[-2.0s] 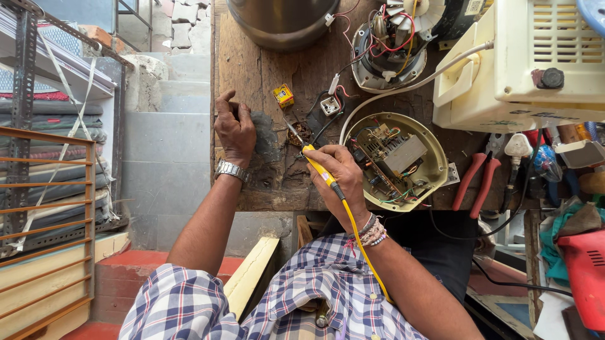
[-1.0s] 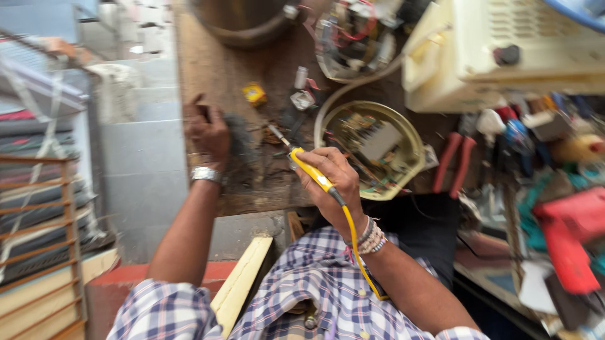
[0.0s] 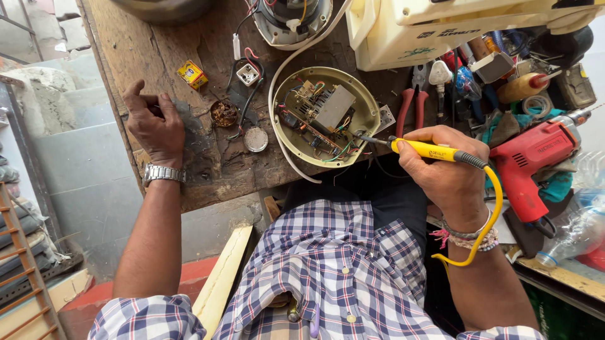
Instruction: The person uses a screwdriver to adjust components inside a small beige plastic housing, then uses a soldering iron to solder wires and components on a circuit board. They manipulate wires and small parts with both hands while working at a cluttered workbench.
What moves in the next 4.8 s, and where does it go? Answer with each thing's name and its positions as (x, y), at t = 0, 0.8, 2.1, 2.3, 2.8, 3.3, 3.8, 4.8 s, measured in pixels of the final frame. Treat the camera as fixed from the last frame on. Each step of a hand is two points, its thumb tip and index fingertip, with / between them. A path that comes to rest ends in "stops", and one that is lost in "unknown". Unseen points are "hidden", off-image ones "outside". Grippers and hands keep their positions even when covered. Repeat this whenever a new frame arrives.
yellow soldering iron: (418, 148) (406, 145) (402, 150) (401, 152) (402, 152) (402, 150) (403, 152) (413, 144)
right hand: (400, 142)/(408, 137) (385, 140)/(395, 136) (385, 145)/(393, 139) (385, 147)/(393, 141) (386, 147)/(392, 140) (386, 146)/(393, 138) (387, 149)/(394, 142) (403, 157)/(391, 143)

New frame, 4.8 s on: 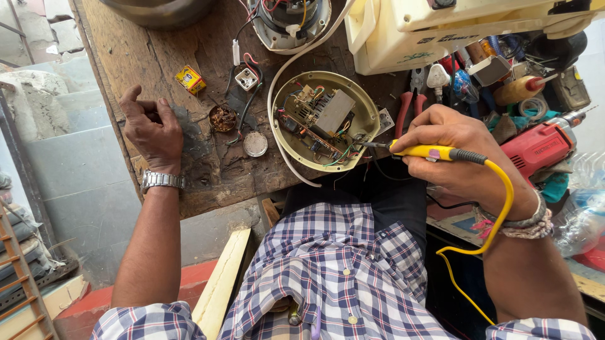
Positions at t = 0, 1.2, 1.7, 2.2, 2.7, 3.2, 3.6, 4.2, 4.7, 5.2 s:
yellow soldering iron: (416, 150) (407, 149) (407, 153) (404, 155) (404, 154) (408, 151) (406, 153) (416, 150) (318, 169) (244, 141)
right hand: (407, 163)/(394, 149) (401, 162)/(387, 150) (405, 168)/(388, 158) (405, 173)/(386, 163) (403, 169)/(387, 160) (406, 167)/(389, 158) (406, 169)/(389, 160) (407, 164)/(396, 148) (311, 175)/(316, 157) (238, 147)/(230, 130)

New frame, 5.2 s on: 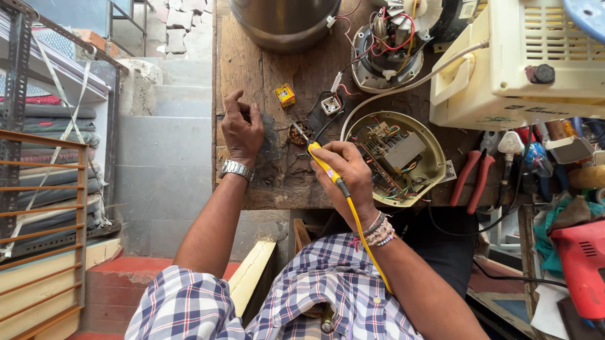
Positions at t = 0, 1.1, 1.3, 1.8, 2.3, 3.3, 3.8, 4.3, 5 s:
yellow soldering iron: (321, 161) (315, 155) (316, 156) (316, 156) (317, 157) (320, 153) (520, 249) (483, 221) (476, 206)
right hand: (314, 165)/(314, 148) (310, 163)/(305, 147) (310, 163)/(306, 147) (309, 163)/(308, 146) (310, 163)/(308, 147) (311, 158)/(310, 142) (503, 232)/(523, 237) (470, 207)/(479, 213) (464, 191)/(472, 197)

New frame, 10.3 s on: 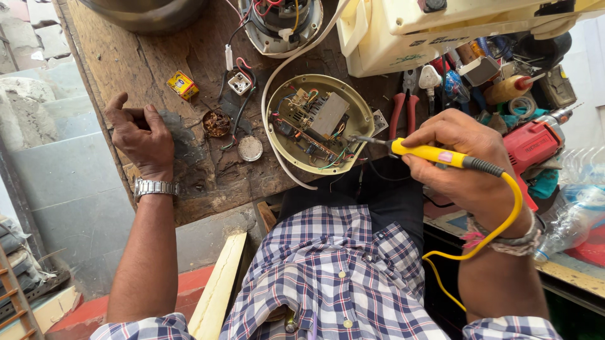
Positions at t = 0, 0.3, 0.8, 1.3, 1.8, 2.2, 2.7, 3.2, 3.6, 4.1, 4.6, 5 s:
yellow soldering iron: (419, 151) (411, 154) (407, 152) (408, 153) (406, 153) (411, 153) (410, 154) (407, 158) (397, 158) (405, 152) stops
right hand: (409, 162)/(410, 144) (404, 168)/(393, 154) (404, 165)/(391, 152) (405, 166)/(391, 153) (407, 170)/(389, 158) (413, 171)/(395, 160) (411, 170)/(393, 160) (409, 173)/(392, 162) (393, 170)/(383, 158) (396, 163)/(392, 144) (395, 162)/(394, 144) (392, 154)/(402, 143)

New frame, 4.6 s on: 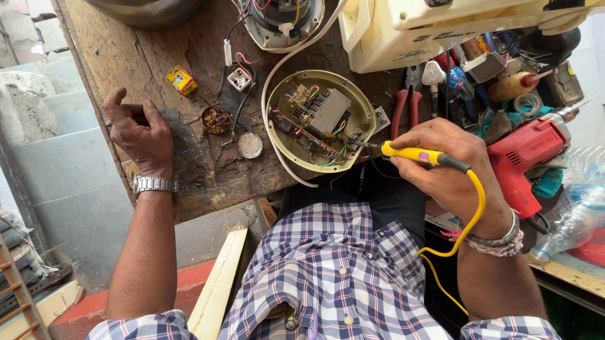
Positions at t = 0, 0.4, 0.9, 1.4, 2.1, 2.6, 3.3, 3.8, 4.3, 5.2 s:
yellow soldering iron: (406, 152) (407, 151) (407, 157) (397, 163) (408, 162) (400, 156) (266, 179) (184, 155) (207, 160) (207, 160)
left hand: (145, 105)/(125, 92) (145, 104)/(124, 91) (145, 103)/(124, 91) (145, 104)/(125, 92) (145, 104)/(124, 92) (145, 104)/(123, 90) (122, 101)/(95, 88) (98, 105)/(60, 96) (306, 212)/(310, 204) (336, 186)/(320, 173)
right hand: (395, 161)/(395, 143) (393, 152)/(403, 142) (392, 157)/(402, 148) (383, 163)/(397, 158) (394, 161)/(406, 152) (388, 155)/(401, 150) (297, 204)/(277, 187) (209, 173)/(174, 149) (382, 250)/(377, 229) (384, 217)/(385, 208)

